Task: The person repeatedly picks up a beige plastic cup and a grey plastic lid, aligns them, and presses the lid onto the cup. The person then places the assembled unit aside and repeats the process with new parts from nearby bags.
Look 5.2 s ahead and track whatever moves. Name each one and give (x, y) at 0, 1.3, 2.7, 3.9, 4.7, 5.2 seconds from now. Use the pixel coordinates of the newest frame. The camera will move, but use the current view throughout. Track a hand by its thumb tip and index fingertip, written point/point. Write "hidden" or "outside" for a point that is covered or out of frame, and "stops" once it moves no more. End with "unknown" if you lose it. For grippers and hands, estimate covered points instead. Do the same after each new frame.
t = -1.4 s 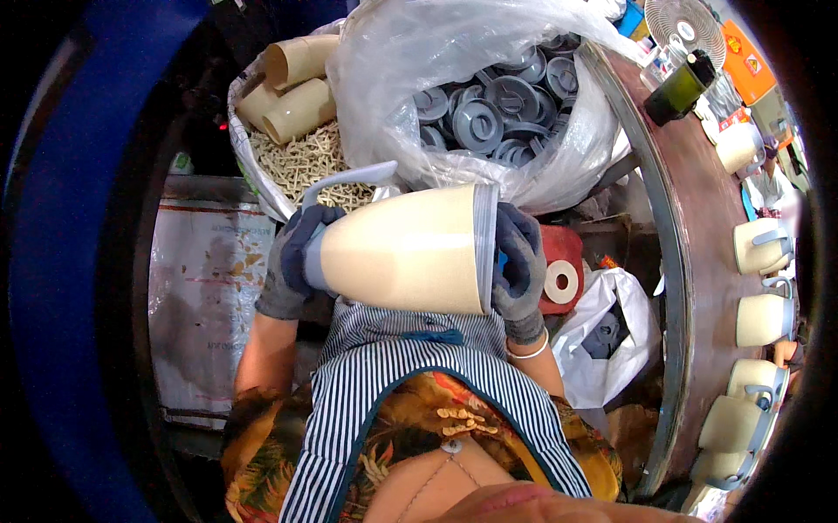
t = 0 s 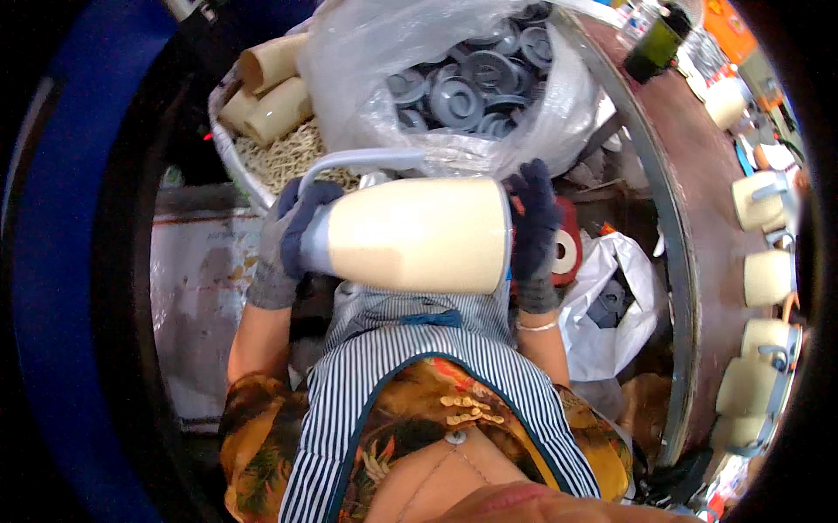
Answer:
beige plastic cup body: hidden hidden hidden hidden (157, 236) (244, 242)
grey jug top with spout and handle: hidden hidden hidden hidden (565, 227) (548, 222)
left hand: (331, 212)/(335, 193) (401, 181)/(386, 176) (444, 216)/(454, 195) (411, 246)/(418, 225) (281, 246)/(256, 236) (221, 228)/(210, 253)
right hand: (541, 200)/(531, 165) (441, 263)/(457, 217) (662, 365)/(685, 333) (506, 453)/(511, 455) (580, 246)/(588, 241) (612, 268)/(632, 252)

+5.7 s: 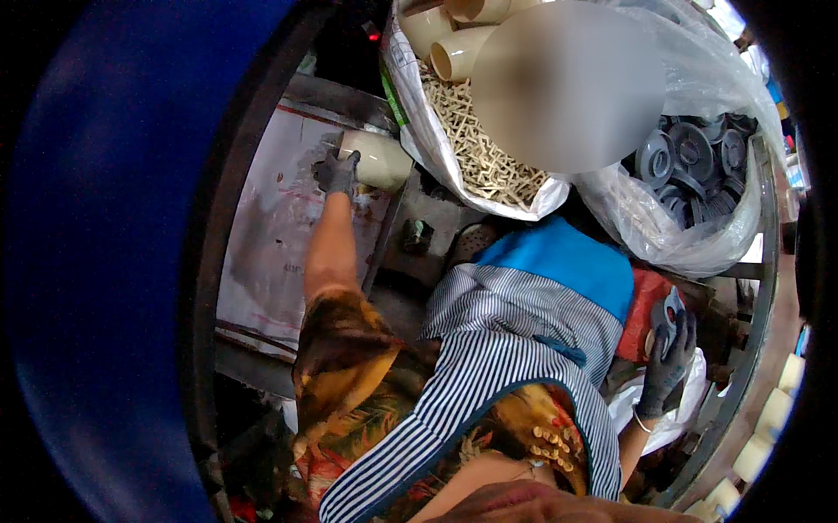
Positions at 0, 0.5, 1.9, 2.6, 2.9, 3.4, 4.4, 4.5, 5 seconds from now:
beige plastic cup body: (375, 161) (606, 278) (618, 291) (611, 302) (590, 309) (586, 308) (578, 313) stops
grey jug top with spout and handle: (669, 311) (669, 311) (669, 311) (684, 300) (635, 266) (620, 256) (610, 264) stops
left hand: (350, 157)/(332, 152) (500, 259)/(527, 246) (588, 224)/(596, 187) (608, 271)/(617, 245) (602, 252)/(604, 263) (594, 245)/(602, 261) (624, 262)/(617, 262) (622, 261)/(615, 262) (612, 259)/(606, 258)
right hand: (665, 330)/(683, 312) (557, 308)/(610, 228) (578, 334)/(626, 260) (690, 342)/(686, 332) (669, 297)/(653, 294) (653, 279)/(636, 279) (628, 287)/(622, 287) stops

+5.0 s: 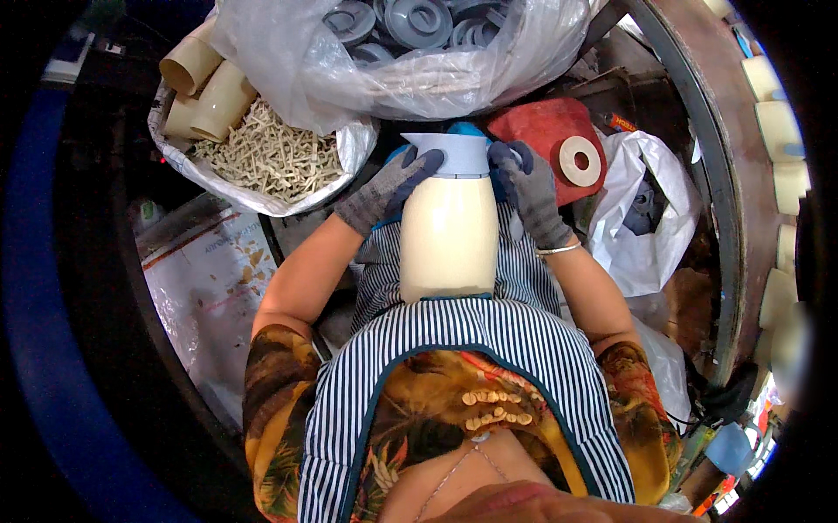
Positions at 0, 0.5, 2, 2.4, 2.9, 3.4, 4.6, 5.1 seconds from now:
beige plastic cup body: (449, 238) (443, 239) (558, 144) (507, 106) (367, 180) (391, 160) (405, 212) (502, 202)
grey jug top with spout and handle: (452, 154) (427, 161) (598, 118) (422, 92) (292, 230) (313, 210) (289, 253) (482, 232)
flat cream ring: (580, 161) (575, 150) (673, 185) (584, 158) (583, 164) stops
round grey base lid: hidden hidden hidden hidden hidden (458, 57) (510, 195) hidden
left hand: (444, 152)/(454, 147) (407, 169)/(414, 149) (633, 92)/(626, 59) (429, 118)/(415, 72) (291, 232)/(274, 208) (310, 199)/(297, 182) (269, 186)/(304, 178) (459, 256)/(479, 186)
right hand: (494, 152)/(499, 155) (551, 149)/(569, 121) (684, 177)/(687, 161) (573, 165)/(581, 143) (403, 36)/(397, 31) (464, 88)/(449, 55) (488, 227)/(495, 158) (551, 233)/(570, 159)

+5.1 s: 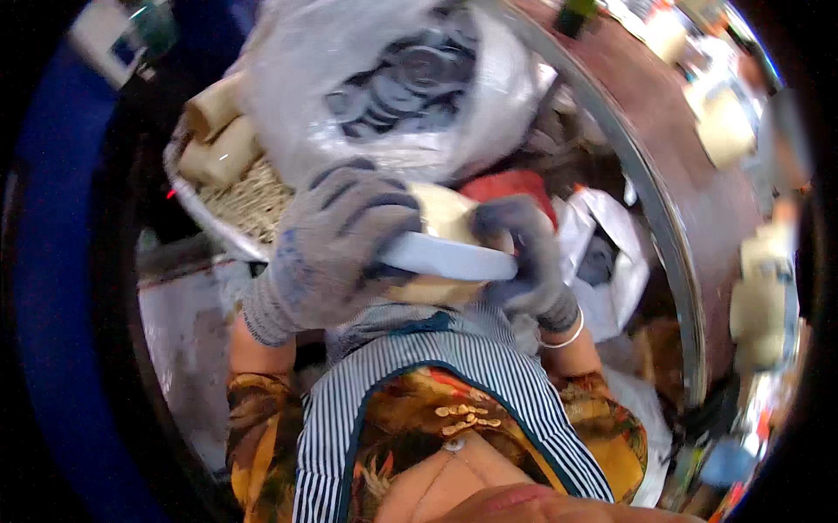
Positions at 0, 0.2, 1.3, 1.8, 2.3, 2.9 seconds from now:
beige plastic cup body: (439, 242) (561, 214) hidden hidden hidden hidden
grey jug top with spout and handle: (412, 251) (585, 127) hidden hidden hidden hidden
grey jug top with spout and handle: hidden hidden hidden (604, 386) (495, 263) (428, 230)
left hand: (399, 273)/(408, 217) (460, 259)/(485, 195) (411, 245)/(419, 220) (400, 249)/(411, 224) (479, 230)/(483, 214) (400, 198)/(404, 190)
right hand: (480, 263)/(492, 204) (638, 249)/(656, 224) (495, 429)/(519, 412) (610, 384)/(619, 374) (468, 270)/(472, 238) (507, 292)/(495, 279)

